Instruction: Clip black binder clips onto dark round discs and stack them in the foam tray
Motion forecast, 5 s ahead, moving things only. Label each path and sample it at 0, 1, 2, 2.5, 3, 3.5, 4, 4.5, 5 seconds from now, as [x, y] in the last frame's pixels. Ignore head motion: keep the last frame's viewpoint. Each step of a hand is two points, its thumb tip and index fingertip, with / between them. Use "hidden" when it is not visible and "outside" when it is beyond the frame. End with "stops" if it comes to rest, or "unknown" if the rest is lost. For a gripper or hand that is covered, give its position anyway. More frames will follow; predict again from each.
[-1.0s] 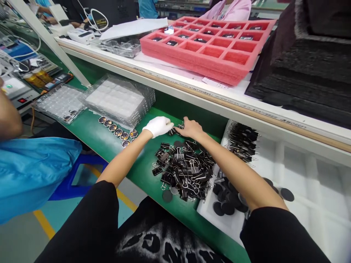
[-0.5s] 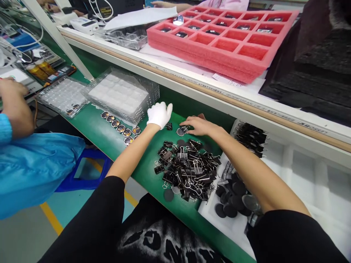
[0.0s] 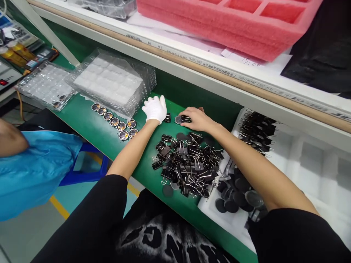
dark round disc with binder clip: [181, 120] [178, 117] hidden hidden [297, 132] stops
round metal case with copper interior: [133, 133] [133, 133] [133, 133] [133, 133] [136, 138] [188, 151] outside hidden hidden
dark round disc: hidden hidden hidden hidden hidden [263, 178] [228, 202] [259, 214] [267, 220]
left hand: [162, 97]/[157, 101] [167, 92]/[173, 103] [154, 181]/[161, 171] [155, 179]/[160, 170] [135, 139]/[137, 127] [181, 144]/[178, 127] [231, 210]/[231, 192] [197, 132]/[197, 129] [211, 132]/[200, 131]
right hand: [181, 124]/[177, 118] [178, 116]/[177, 120] unknown

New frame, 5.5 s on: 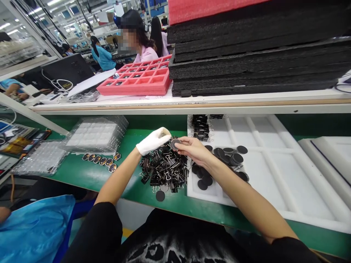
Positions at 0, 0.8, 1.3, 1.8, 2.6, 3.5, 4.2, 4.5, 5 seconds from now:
dark round disc: [176, 145] [189, 159] [196, 149] [195, 151] [193, 152] [206, 170] [198, 179] [198, 166] [200, 168]
black binder clip: [168, 142] [181, 153] [188, 155] [189, 155] [190, 141] [216, 168] [209, 178] [210, 175] [211, 171]
black binder clip: hidden hidden hidden hidden hidden [193, 171] [189, 182] [189, 171] [191, 168]
left hand: [172, 136]/[169, 139] [182, 159]/[166, 159] [185, 159]/[180, 167] [177, 153]/[177, 161] [183, 143]/[182, 141] [183, 175]/[169, 176] [182, 188]/[169, 189] [182, 170]/[177, 181] [190, 158]/[181, 171]
right hand: [173, 144]/[175, 142] [188, 162]/[187, 158] [196, 148]/[197, 147] [197, 149]/[197, 148] [193, 152]/[191, 147] [204, 173]/[200, 169] [198, 185]/[193, 181] [198, 177]/[193, 174] [198, 172]/[196, 169]

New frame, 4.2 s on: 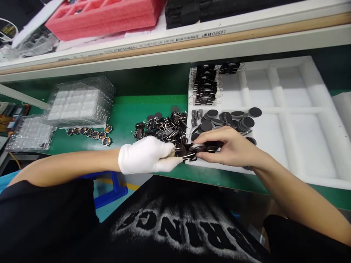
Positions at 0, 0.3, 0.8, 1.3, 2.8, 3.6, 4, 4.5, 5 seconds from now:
dark round disc: [198, 149] [199, 134] [202, 136] [201, 138] [149, 106] [146, 105] [146, 108] stops
black binder clip: [212, 147] [213, 143] [215, 138] [215, 138] [153, 104] [152, 103] [151, 106] stops
black binder clip: [186, 152] [187, 140] [189, 136] [190, 136] [141, 112] stops
left hand: [178, 159]/[163, 160] [178, 139]/[172, 152] [188, 124]/[177, 141] [186, 117]/[176, 144] [131, 91]/[130, 94] [132, 97]/[131, 92] stops
right hand: [197, 155]/[191, 151] [198, 146]/[192, 143] [198, 141]/[196, 137] [199, 138]/[200, 142] [151, 109]/[147, 103] [148, 109]/[144, 104] [147, 111]/[142, 107] stops

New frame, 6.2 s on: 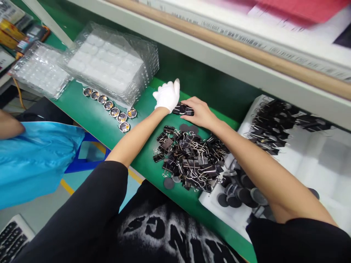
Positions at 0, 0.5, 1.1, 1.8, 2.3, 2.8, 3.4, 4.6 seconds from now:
dark round disc: [183, 110] [210, 125] [320, 207] [343, 137] [312, 130] [327, 135] stops
black binder clip: [189, 112] [223, 123] hidden hidden hidden hidden hidden hidden
black binder clip: [177, 110] [199, 121] [307, 168] hidden hidden hidden hidden hidden
round metal case with copper interior: [124, 127] [124, 127] [124, 127] [124, 127] [124, 127] [121, 128] [153, 139] hidden
dark round disc: hidden hidden hidden hidden hidden [284, 179] [326, 222] [254, 217]
left hand: [175, 87]/[177, 82] [205, 108]/[192, 122] [307, 204]/[283, 179] [208, 155]/[208, 141] [177, 143]/[181, 131] [124, 132]/[114, 119] [160, 149]/[148, 129] [197, 138]/[181, 139]
right hand: [182, 116]/[179, 104] [210, 122]/[206, 126] [266, 213]/[332, 190] [343, 131]/[339, 123] [313, 126]/[317, 121] [291, 189]/[284, 175] [342, 225]/[325, 209] [259, 224]/[253, 203]

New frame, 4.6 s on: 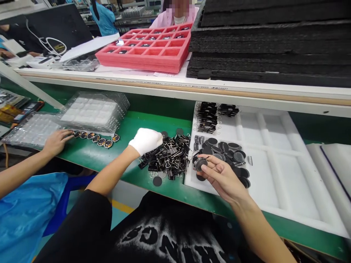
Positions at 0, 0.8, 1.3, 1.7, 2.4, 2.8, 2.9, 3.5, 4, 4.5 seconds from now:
dark round disc: [201, 164] [194, 166] [202, 160] [216, 153] [188, 157] [198, 171] [198, 171] [204, 170] [203, 159] [213, 160]
black binder clip: hidden hidden [193, 162] [222, 154] hidden hidden hidden hidden [194, 162] hidden
black binder clip: hidden hidden hidden hidden [186, 147] [190, 163] [190, 162] [194, 171] [198, 164] [203, 157]
right hand: [201, 165]/[199, 158] [193, 168]/[191, 162] [200, 161]/[199, 155] [227, 148]/[222, 147] [188, 161]/[187, 155] [194, 176]/[193, 170] [196, 175]/[194, 170] [201, 175]/[196, 172] [207, 169]/[198, 168] [210, 166]/[207, 162]

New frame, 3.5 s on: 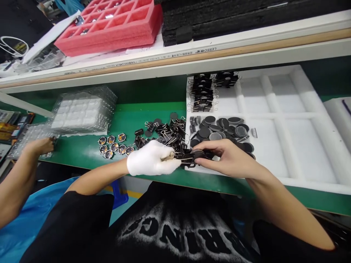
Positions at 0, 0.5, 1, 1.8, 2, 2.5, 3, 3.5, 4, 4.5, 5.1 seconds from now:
dark round disc: [197, 154] [196, 143] [207, 142] [228, 84] [224, 88] stops
black binder clip: [187, 157] [191, 149] [196, 141] hidden hidden hidden hidden hidden hidden hidden hidden
round metal case with copper interior: [122, 137] [122, 137] [122, 137] [122, 137] [122, 137] [122, 137] [121, 139] [138, 130] [163, 145] hidden hidden
dark round disc: hidden hidden hidden hidden hidden hidden [229, 115] [188, 144] [168, 142] [184, 152] [178, 139]
black binder clip: hidden hidden hidden hidden hidden hidden hidden hidden hidden [166, 135] [164, 127]
left hand: [177, 160]/[161, 164] [181, 139]/[175, 163] [198, 145]/[189, 149] [149, 141]/[155, 133] [125, 137]/[127, 128] [172, 169]/[163, 148] [124, 143]/[119, 135] [137, 133]/[136, 124] [169, 145]/[166, 133] [163, 137]/[159, 129] [159, 122]/[151, 136]
right hand: [195, 161]/[190, 157] [201, 153]/[191, 153] [204, 149]/[201, 146] [223, 86]/[226, 83] [234, 88]/[234, 83] [228, 129]/[220, 121] [227, 120]/[228, 111] [187, 148]/[184, 139] [177, 150]/[164, 149] [181, 151]/[182, 146] [178, 139]/[175, 133]

